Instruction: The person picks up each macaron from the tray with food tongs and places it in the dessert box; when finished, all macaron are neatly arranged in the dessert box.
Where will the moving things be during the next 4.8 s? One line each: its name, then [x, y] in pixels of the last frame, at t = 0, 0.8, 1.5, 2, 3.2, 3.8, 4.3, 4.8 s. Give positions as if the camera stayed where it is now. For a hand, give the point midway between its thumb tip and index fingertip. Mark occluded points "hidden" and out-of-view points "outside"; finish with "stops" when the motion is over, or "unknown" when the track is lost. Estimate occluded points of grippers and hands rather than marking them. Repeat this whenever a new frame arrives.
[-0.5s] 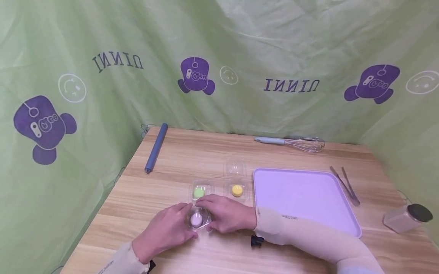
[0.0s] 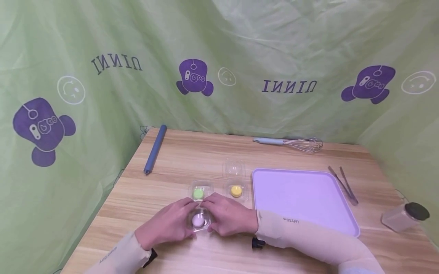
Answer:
clear plastic dome lid: [235, 169] [235, 169] [235, 169] [235, 169] [235, 169] [235, 169] [235, 168] [236, 157]
left hand: [197, 221] [202, 219] [202, 219] [201, 218] [218, 146] [228, 160] [230, 167] [232, 155]
right hand: [204, 220] [211, 217] [209, 218] [209, 220] [251, 144] [245, 163] [242, 168] [242, 155]

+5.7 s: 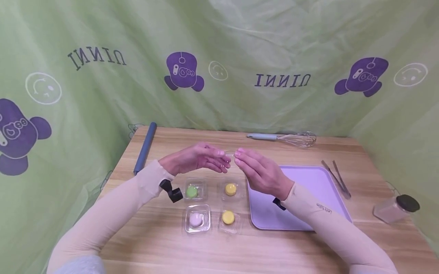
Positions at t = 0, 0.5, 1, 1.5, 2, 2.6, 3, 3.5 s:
clear plastic dome lid: [231, 158] [232, 182] [230, 210] [229, 219] stops
left hand: [226, 160] [230, 183] [229, 211] [226, 223] stops
right hand: [241, 164] [241, 180] [238, 210] [234, 222] stops

